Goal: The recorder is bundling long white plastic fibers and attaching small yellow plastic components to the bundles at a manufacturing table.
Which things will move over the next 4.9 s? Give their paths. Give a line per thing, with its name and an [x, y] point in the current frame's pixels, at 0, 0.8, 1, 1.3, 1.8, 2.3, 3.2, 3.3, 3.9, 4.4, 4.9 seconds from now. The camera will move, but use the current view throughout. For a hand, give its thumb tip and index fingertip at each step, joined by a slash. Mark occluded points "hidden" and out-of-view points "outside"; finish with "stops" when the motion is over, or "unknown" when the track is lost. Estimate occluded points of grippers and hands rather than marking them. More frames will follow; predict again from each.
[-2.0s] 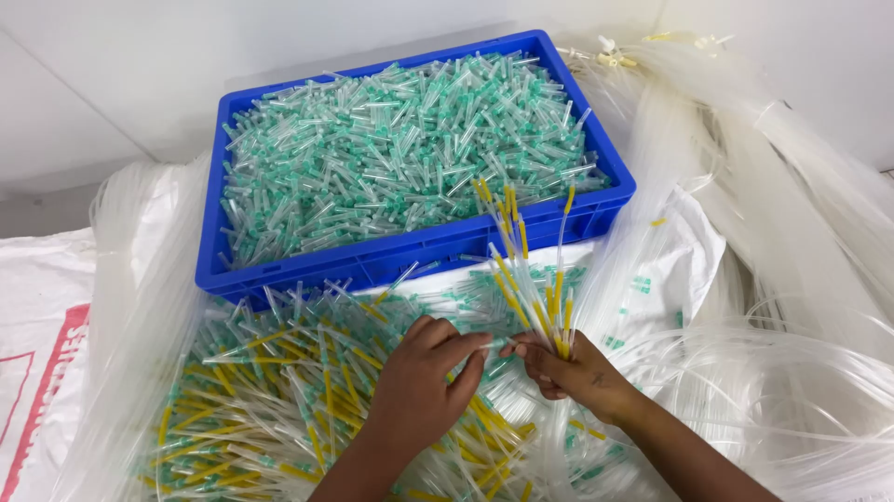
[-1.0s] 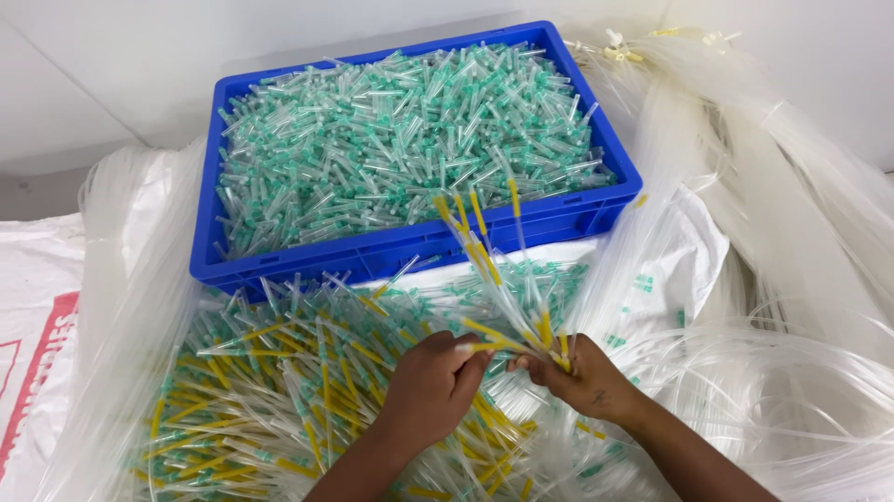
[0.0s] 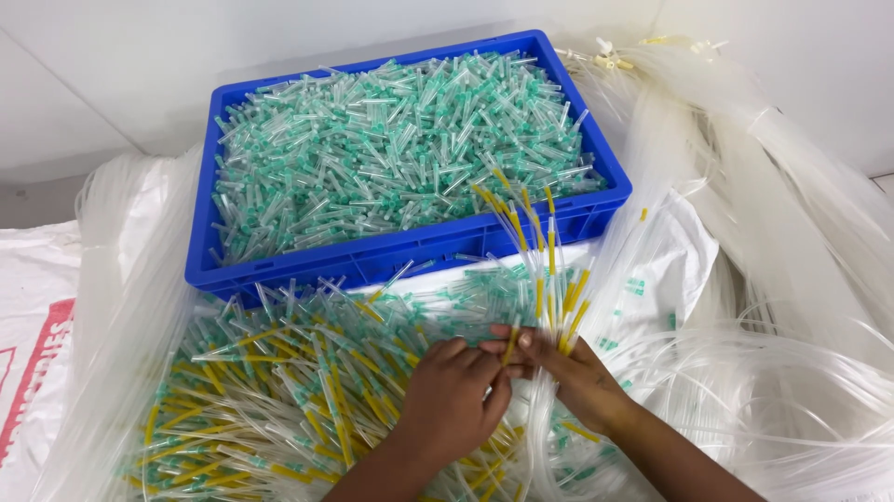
bundle of clear tubes with yellow tips: [552, 321] [551, 322] [550, 322] [551, 325] [555, 324] [540, 328] [526, 338] [527, 339] [574, 313] [569, 319] [557, 319]
left hand: [501, 374]/[492, 374] [439, 346]/[434, 334] [388, 353]/[383, 345] [434, 330]/[432, 322] [464, 316]/[463, 308] [486, 348]/[489, 338] [494, 335]/[491, 323] [484, 337]/[484, 331] [452, 323]/[458, 297] [393, 347]/[382, 350] [472, 327]/[479, 311]
right hand: [530, 335]/[496, 331] [517, 343]/[499, 358] [516, 342]/[498, 356] [519, 341]/[499, 356] [523, 341]/[510, 361] [514, 354]/[504, 368] [507, 363]/[483, 347] [505, 359]/[482, 347] [544, 312]/[517, 321] [536, 325]/[508, 334] [529, 332]/[519, 364]

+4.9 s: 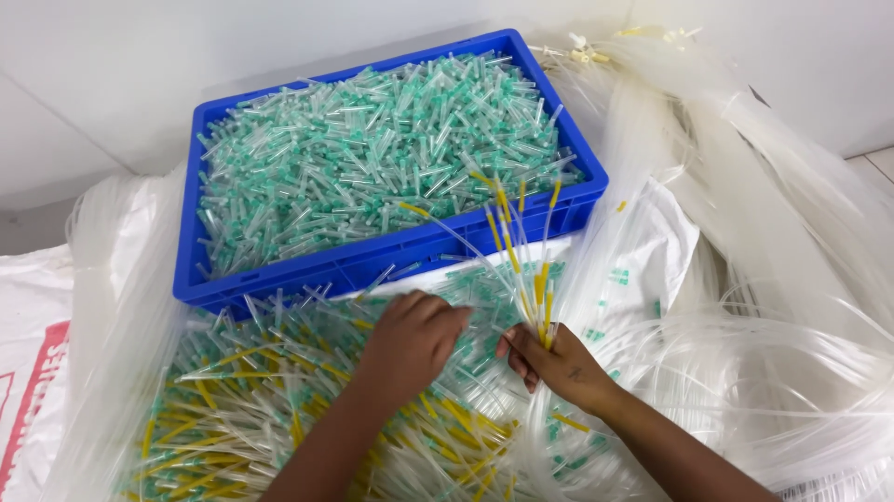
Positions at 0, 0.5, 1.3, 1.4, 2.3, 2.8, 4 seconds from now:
bundle of clear tubes with yellow tips: [539, 314] [529, 320] [518, 331] [518, 329] [547, 309] stops
left hand: [455, 326]/[461, 310] [464, 345]/[474, 330] [480, 315]/[484, 306] [484, 309]/[493, 311] [469, 324]/[462, 328] [447, 311]/[444, 306] [398, 316]/[390, 330]
right hand: [512, 329]/[505, 360] [504, 341]/[504, 370] [492, 358]/[471, 364] [491, 360]/[471, 364] [517, 318]/[502, 338] [506, 340]/[489, 332] [515, 327]/[497, 320]

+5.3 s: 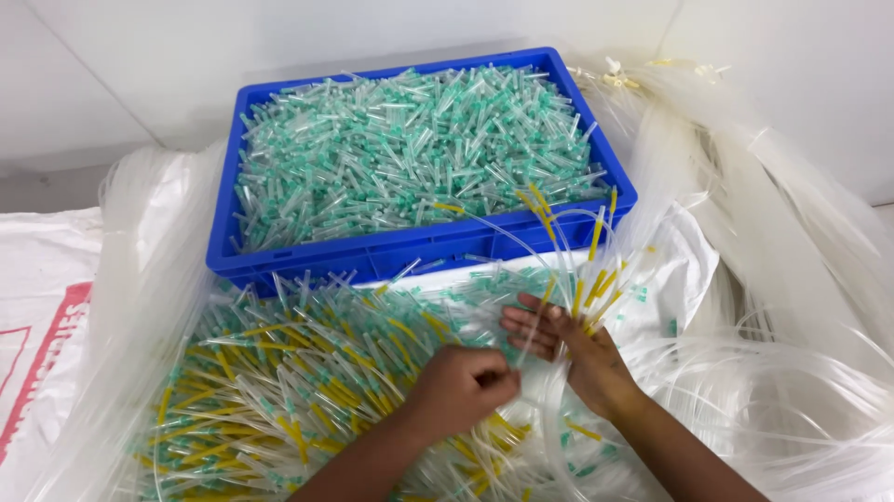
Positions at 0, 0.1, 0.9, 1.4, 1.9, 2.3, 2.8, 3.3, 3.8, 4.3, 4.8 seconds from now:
bundle of clear tubes with yellow tips: [580, 307] [581, 306] [556, 317] [572, 314] [564, 312] [557, 318] [548, 328] [581, 313] [553, 328] [586, 302] [562, 317]
clear capped needle with green hub: hidden hidden hidden hidden [493, 301] [502, 321] [507, 340] hidden hidden hidden hidden
left hand: [515, 381]/[497, 390] [520, 397]/[494, 399] [532, 410]/[502, 416] [493, 337]/[493, 324] [482, 313]/[495, 300] [480, 318]/[493, 312] [501, 336]/[487, 341] [399, 279]/[388, 289] [464, 295]/[485, 303] [527, 392]/[490, 404] [474, 334]/[472, 327]
right hand: [557, 307]/[523, 297] [557, 305]/[526, 296] [523, 330]/[498, 317] [544, 317]/[531, 342] [535, 324]/[523, 345] [529, 331]/[520, 350] [532, 348]/[520, 357] [551, 317]/[514, 317] [522, 342]/[486, 346] [564, 305]/[531, 301] [539, 347]/[529, 361]

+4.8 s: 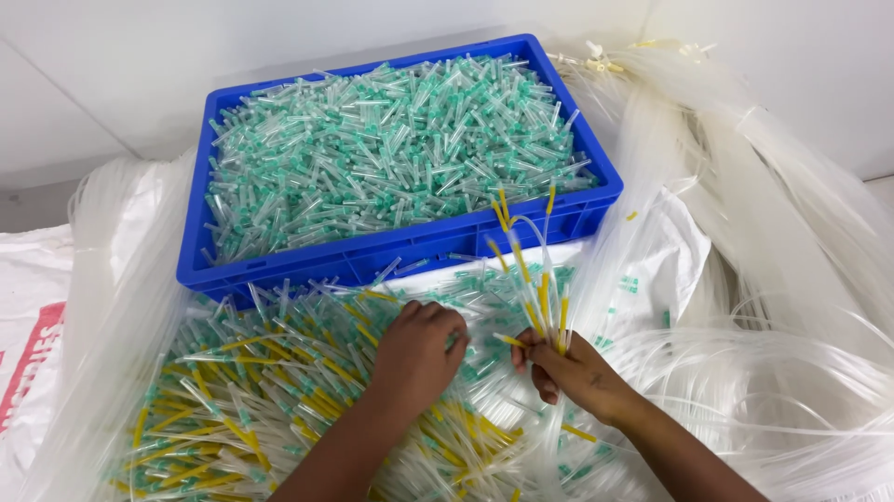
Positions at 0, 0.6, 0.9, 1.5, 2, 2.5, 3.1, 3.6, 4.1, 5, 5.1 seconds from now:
bundle of clear tubes with yellow tips: [550, 318] [559, 314] [566, 311] [578, 311] [579, 315] [572, 320] [567, 323] [592, 302] [564, 318] stops
clear capped needle with green hub: [451, 340] [471, 329] [469, 325] [493, 338] [504, 348] hidden hidden hidden hidden hidden hidden
clear capped needle with green hub: hidden hidden hidden hidden hidden hidden hidden hidden [475, 299] [514, 332] [513, 332]
left hand: [462, 340]/[459, 332] [480, 335]/[482, 324] [478, 331]/[475, 320] [488, 348]/[488, 335] [496, 359]/[494, 347] [292, 305]/[270, 305] [507, 332]/[508, 316] [489, 334]/[499, 307] [474, 316]/[480, 303] [513, 348]/[517, 319] [512, 340]/[517, 315]
right hand: [528, 350]/[519, 365] [524, 336]/[503, 344] [535, 325]/[512, 333] [531, 336]/[519, 333] [528, 344]/[519, 341] [536, 333]/[499, 340] [527, 347]/[502, 350] [551, 328]/[521, 315] [536, 337]/[522, 349] [533, 340]/[524, 353] [532, 343]/[524, 359]

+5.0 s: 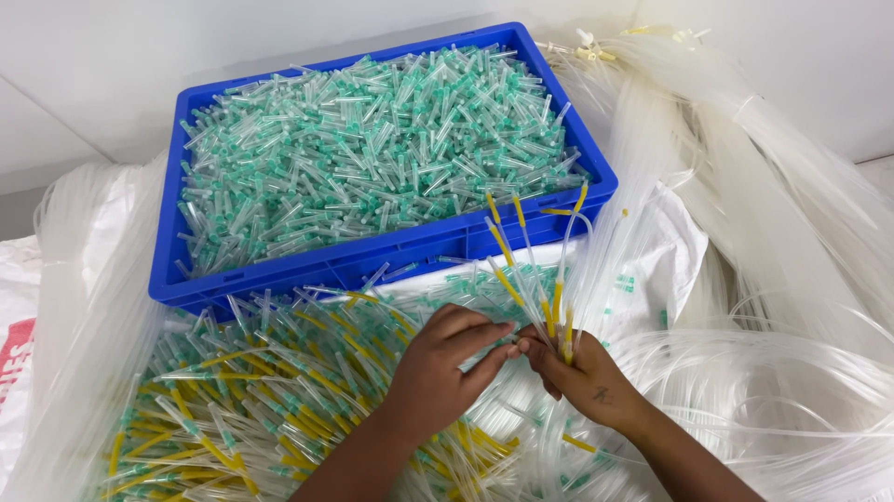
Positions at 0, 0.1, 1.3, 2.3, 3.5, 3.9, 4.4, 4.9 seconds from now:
bundle of clear tubes with yellow tips: [555, 323] [553, 324] [545, 326] [537, 336] [549, 324] [538, 329] [552, 319] [558, 320]
left hand: [505, 355]/[508, 325] [503, 347]/[508, 322] [498, 351]/[498, 336] [512, 357]/[512, 334] [462, 344]/[466, 339] [472, 353]/[481, 332] [474, 328]/[485, 313] [475, 335]/[488, 326]
right hand: [526, 344]/[517, 357] [524, 347]/[517, 363] [533, 352]/[524, 349] [503, 378]/[482, 379] [516, 346]/[493, 357] [513, 344]/[528, 386] [518, 343]/[520, 373] [526, 347]/[519, 363]

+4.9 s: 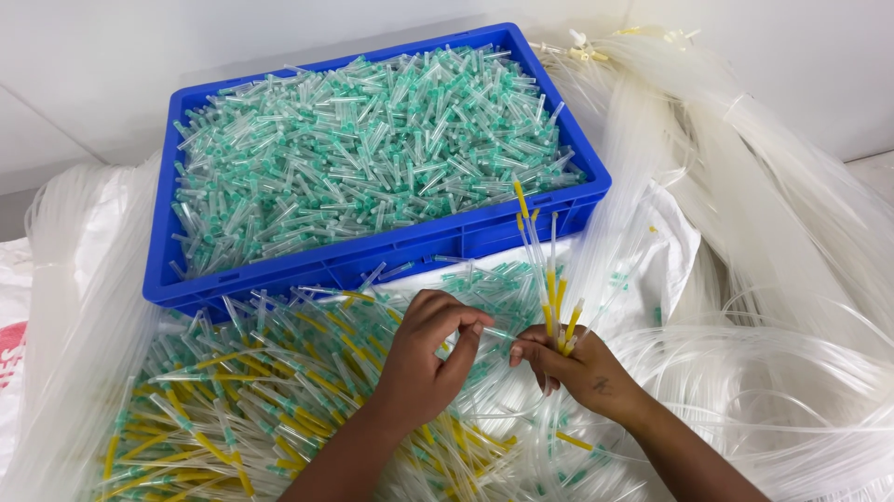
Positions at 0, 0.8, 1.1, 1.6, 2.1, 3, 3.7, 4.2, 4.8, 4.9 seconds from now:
bundle of clear tubes with yellow tips: [556, 318] [558, 312] [538, 322] [539, 327] [554, 318] [565, 312] [554, 320] [554, 319] [536, 324] [548, 316]
clear capped needle with green hub: hidden hidden hidden hidden hidden hidden [493, 313] [487, 319] [498, 344] [498, 340]
left hand: [475, 333]/[487, 324] [451, 314]/[445, 310] [505, 344]/[508, 300] [513, 348]/[514, 324] [503, 351]/[509, 339] [481, 358]/[476, 341] [489, 329]/[489, 315] [491, 328]/[484, 313] [494, 352]/[497, 340] [493, 355]/[496, 339]
right hand: [525, 346]/[517, 361] [530, 322]/[489, 337] [512, 351]/[501, 387] [507, 362]/[510, 389] [520, 353]/[500, 357] [532, 327]/[512, 339] [525, 337]/[512, 354] [525, 339]/[513, 359] [534, 350]/[523, 337] [528, 339]/[526, 364]

